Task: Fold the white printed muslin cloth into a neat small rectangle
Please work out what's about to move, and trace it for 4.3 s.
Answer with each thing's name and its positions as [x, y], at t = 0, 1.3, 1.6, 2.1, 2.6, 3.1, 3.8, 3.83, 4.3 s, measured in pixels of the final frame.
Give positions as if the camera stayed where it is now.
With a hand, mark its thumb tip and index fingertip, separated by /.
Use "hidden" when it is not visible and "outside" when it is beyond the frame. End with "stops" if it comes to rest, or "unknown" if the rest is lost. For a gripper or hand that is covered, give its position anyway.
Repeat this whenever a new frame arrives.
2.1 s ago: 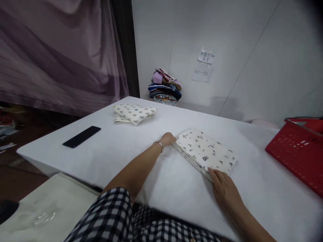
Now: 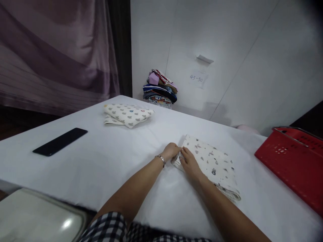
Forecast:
left hand: [181, 149]/[178, 152] [188, 135]/[184, 138] [188, 134]/[185, 136] [191, 143]/[191, 141] [193, 151]/[192, 144] [194, 151]/[193, 146] [190, 159]/[190, 153] [190, 159]/[190, 153] [183, 154]/[179, 143]
right hand: [181, 158]/[179, 150] [181, 157]/[177, 153] [181, 156]/[177, 152] [181, 159]/[178, 152] [218, 178]/[218, 166] [245, 189]/[243, 195] [233, 187]/[241, 196] [233, 188]/[241, 197] [232, 190]/[240, 199]

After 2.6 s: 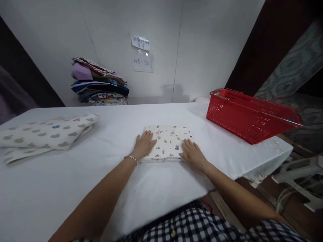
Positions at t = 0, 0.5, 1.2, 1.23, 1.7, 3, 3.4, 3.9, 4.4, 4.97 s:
white muslin cloth with bunny and small motif print: [167, 143] [170, 142] [170, 143] [170, 143] [169, 143] [180, 148] stops
left hand: [155, 140]/[154, 134] [154, 141]/[154, 135] [153, 150]/[153, 144] [153, 150]/[153, 144] [146, 148]/[140, 139] [158, 158]/[152, 149] [145, 141]/[144, 134] [147, 139]/[151, 135] [146, 136]/[150, 131] [166, 146]/[165, 139]
right hand: [180, 153]/[179, 143] [200, 150]/[200, 155] [193, 154]/[199, 157] [193, 154]/[199, 157] [192, 156]/[199, 159] [164, 159]/[162, 148] unknown

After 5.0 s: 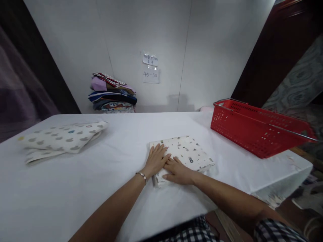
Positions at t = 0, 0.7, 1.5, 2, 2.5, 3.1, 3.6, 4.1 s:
white muslin cloth with bunny and small motif print: [181, 157] [178, 158] [180, 158] [173, 145] [164, 145] stops
left hand: [168, 155]/[168, 148] [171, 159]/[169, 148] [157, 147]/[153, 146] [148, 137]/[144, 135] unknown
right hand: [164, 178]/[158, 167] [185, 147]/[186, 139] [196, 151]/[198, 153] [190, 138]/[189, 138] [174, 142]/[171, 138] [159, 161]/[155, 162] stops

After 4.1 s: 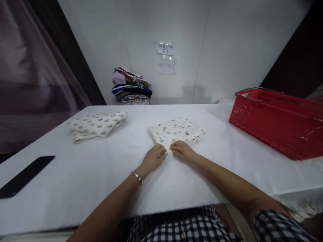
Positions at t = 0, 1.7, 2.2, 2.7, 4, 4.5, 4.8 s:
white muslin cloth with bunny and small motif print: [176, 134] [175, 135] [181, 137] [177, 137] [180, 135] stops
left hand: [167, 154]/[167, 154] [166, 158]/[168, 155] [174, 161]/[175, 160] [171, 163]/[176, 159] [154, 134]/[156, 130] [152, 132]/[154, 130] [163, 131]/[163, 127]
right hand: [172, 151]/[169, 151] [200, 133]/[206, 135] [205, 133]/[207, 134] [177, 146]/[174, 139] [174, 159]/[167, 147] [173, 159]/[167, 150] [173, 160]/[167, 150]

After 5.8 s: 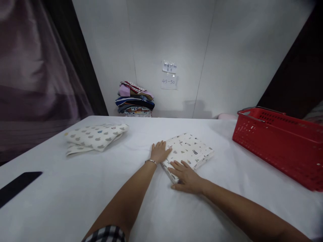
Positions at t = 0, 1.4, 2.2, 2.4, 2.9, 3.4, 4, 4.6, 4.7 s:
white muslin cloth with bunny and small motif print: [186, 153] [180, 157] [184, 155] [182, 152] [182, 154] [184, 156] stops
left hand: [171, 148]/[166, 142] [171, 149]/[166, 142] [173, 146]/[167, 139] [184, 168]/[183, 156] [184, 172]/[184, 160] [183, 172]/[181, 160] [166, 167]/[166, 162] [166, 171]/[167, 173] [167, 171]/[167, 174]
right hand: [173, 189]/[168, 168] [187, 141]/[189, 135] [205, 147]/[208, 151] [205, 147]/[208, 150] [201, 148]/[201, 143] [196, 158]/[193, 152] [179, 175]/[175, 163] [179, 179]/[175, 175] [180, 179]/[175, 177]

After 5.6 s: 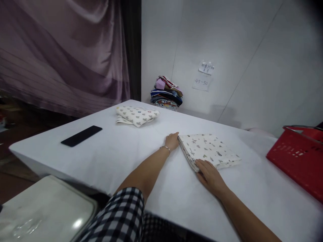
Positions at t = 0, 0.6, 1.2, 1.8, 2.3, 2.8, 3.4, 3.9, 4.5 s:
white muslin cloth with bunny and small motif print: [208, 151] [208, 150] [207, 151] [209, 151] [204, 152] [204, 153] [211, 161] stops
left hand: [178, 139]/[179, 133] [179, 138]/[181, 136] [177, 137]/[179, 135] [192, 144]/[192, 139] [192, 145]/[192, 139] [193, 142]/[191, 136] [194, 159]/[187, 154] [200, 165]/[201, 157] [198, 165]/[199, 158]
right hand: [200, 173]/[195, 162] [201, 171]/[194, 163] [198, 171]/[192, 165] [195, 176]/[190, 163] [222, 156]/[220, 152] [228, 155]/[232, 159] [227, 144]/[229, 141] [208, 139]/[209, 135] [196, 138]/[199, 135]

